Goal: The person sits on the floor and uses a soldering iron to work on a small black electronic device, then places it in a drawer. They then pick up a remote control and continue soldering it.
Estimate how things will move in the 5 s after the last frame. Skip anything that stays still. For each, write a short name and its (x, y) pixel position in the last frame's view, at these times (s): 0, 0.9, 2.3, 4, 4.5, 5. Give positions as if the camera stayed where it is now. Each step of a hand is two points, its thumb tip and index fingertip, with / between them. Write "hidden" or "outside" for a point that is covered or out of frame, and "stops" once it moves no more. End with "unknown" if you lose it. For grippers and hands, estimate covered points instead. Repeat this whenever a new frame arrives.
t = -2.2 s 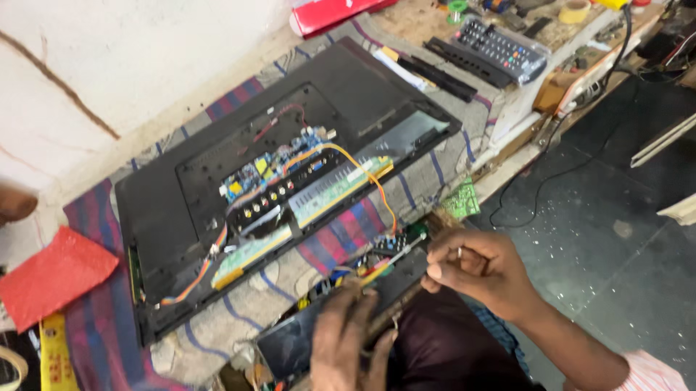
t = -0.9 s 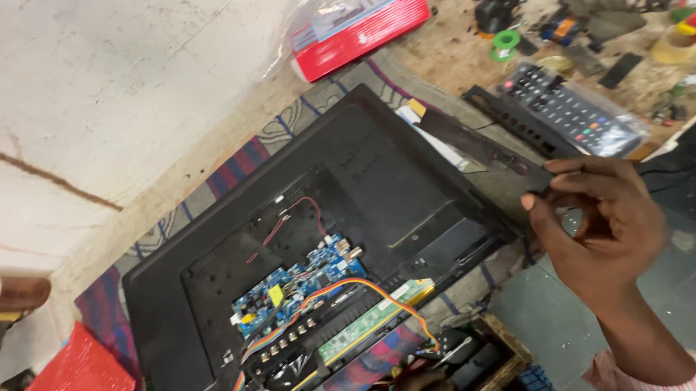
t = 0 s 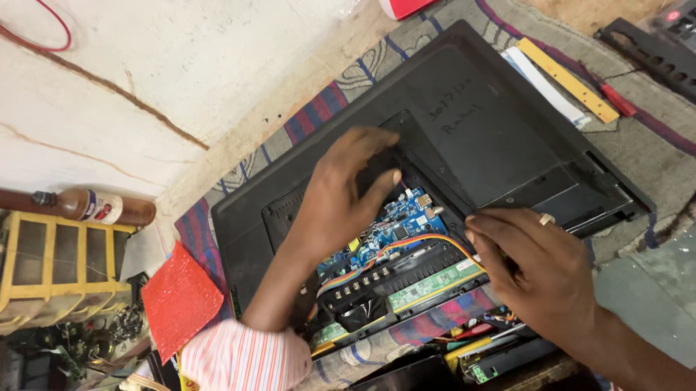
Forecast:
black plastic cover strip: (433, 187) (420, 178) (457, 155) outside outside outside
left hand: (398, 172)/(395, 137) (399, 149)/(395, 125) (400, 143)/(386, 116) outside outside outside
right hand: (474, 233)/(475, 217) (482, 235)/(489, 204) (558, 204)/(572, 192) unknown

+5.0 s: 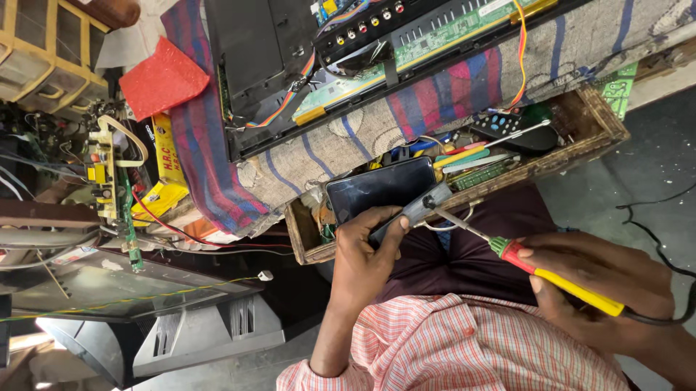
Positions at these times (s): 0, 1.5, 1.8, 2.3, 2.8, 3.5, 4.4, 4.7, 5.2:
black plastic cover strip: (411, 214) (409, 207) (409, 205) (408, 204) stops
yellow and red soldering iron: (538, 272) (529, 272) (527, 268) (526, 266) (526, 257) (544, 240) (552, 214) stops
left hand: (405, 218)/(402, 209) (403, 217)/(405, 202) (402, 216)/(404, 201) (402, 216)/(404, 201) (402, 212)/(401, 200) (402, 211)/(400, 199) (403, 211)/(403, 197) stops
right hand: (533, 278)/(524, 248) (530, 276)/(508, 258) (528, 273)/(505, 254) (526, 278)/(507, 251) (526, 273)/(511, 245) (538, 248)/(540, 212) (560, 211)/(546, 193) stops

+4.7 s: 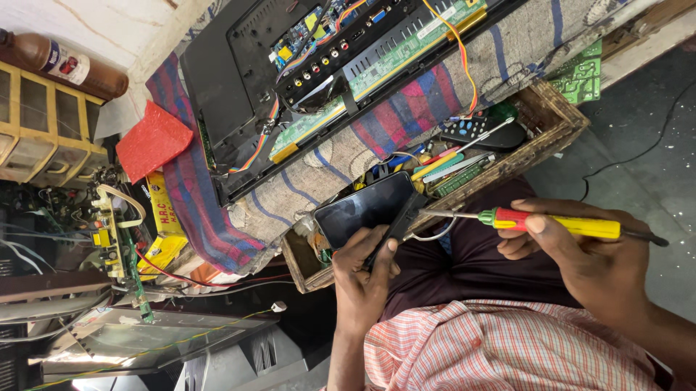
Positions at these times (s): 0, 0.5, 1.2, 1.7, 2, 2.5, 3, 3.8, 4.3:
yellow and red soldering iron: (533, 222) (530, 221) (521, 228) (514, 233) (511, 236) (535, 258) (515, 247) (503, 251) (505, 253)
right hand: (537, 219)/(523, 202) (537, 217)/(522, 200) (521, 228)/(508, 209) (516, 236)/(503, 213) (514, 242)/(500, 217) (527, 266)/(520, 230) (513, 245)/(503, 224) (501, 257)/(488, 230) (503, 256)/(490, 229)

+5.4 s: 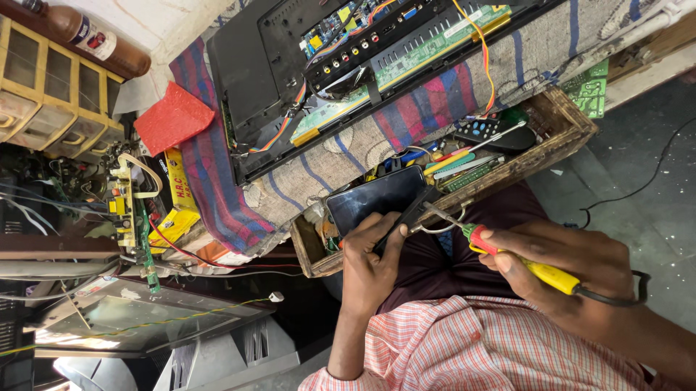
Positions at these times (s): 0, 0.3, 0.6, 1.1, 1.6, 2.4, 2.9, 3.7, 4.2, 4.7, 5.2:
yellow and red soldering iron: (505, 253) (502, 256) (499, 257) (494, 261) (490, 265) (483, 271) (481, 272) stops
right hand: (498, 259)/(490, 230) (498, 262)/(490, 233) (495, 264)/(488, 235) (492, 270)/(482, 242) (489, 273)/(480, 248) (484, 286)/(467, 260) (487, 296)/(466, 261) (491, 302)/(468, 275) (501, 305)/(471, 279) stops

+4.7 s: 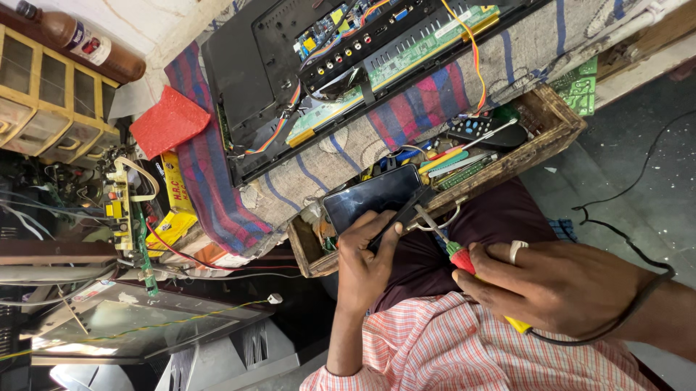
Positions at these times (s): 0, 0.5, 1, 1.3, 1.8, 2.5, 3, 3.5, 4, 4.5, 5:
yellow and red soldering iron: (478, 276) (478, 275) (479, 278) (480, 278) (488, 270) (515, 245) (511, 250) stops
right hand: (501, 306)/(467, 279) (499, 306)/(466, 279) (501, 309)/(465, 280) (503, 308)/(468, 280) (505, 299)/(473, 273) (514, 254)/(506, 229) (510, 259)/(497, 237) (512, 268)/(489, 237) (511, 266)/(490, 234) (513, 272)/(489, 236) (509, 271)/(485, 236)

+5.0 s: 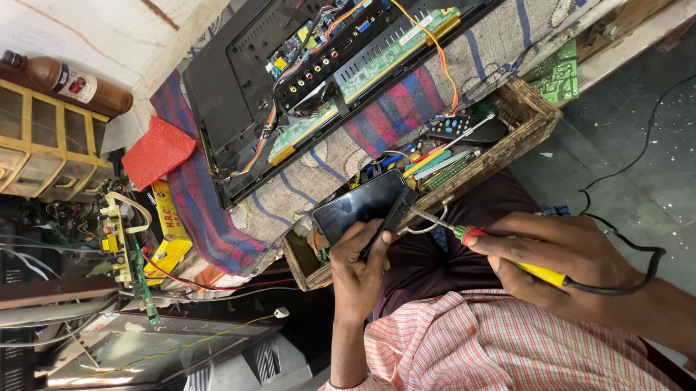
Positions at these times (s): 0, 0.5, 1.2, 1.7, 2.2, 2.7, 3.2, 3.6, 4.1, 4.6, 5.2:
yellow and red soldering iron: (493, 248) (492, 247) (500, 258) (502, 253) (501, 252) (499, 252) (497, 249) (495, 248) (491, 247) (488, 245) (507, 251)
right hand: (499, 271)/(469, 239) (497, 270)/(466, 237) (508, 265)/(487, 240) (513, 266)/(483, 245) (511, 265)/(482, 244) (505, 267)/(479, 243) (507, 269)/(476, 240) (504, 266)/(473, 238) (499, 263)/(469, 238) (496, 265)/(466, 240) (515, 263)/(487, 238)

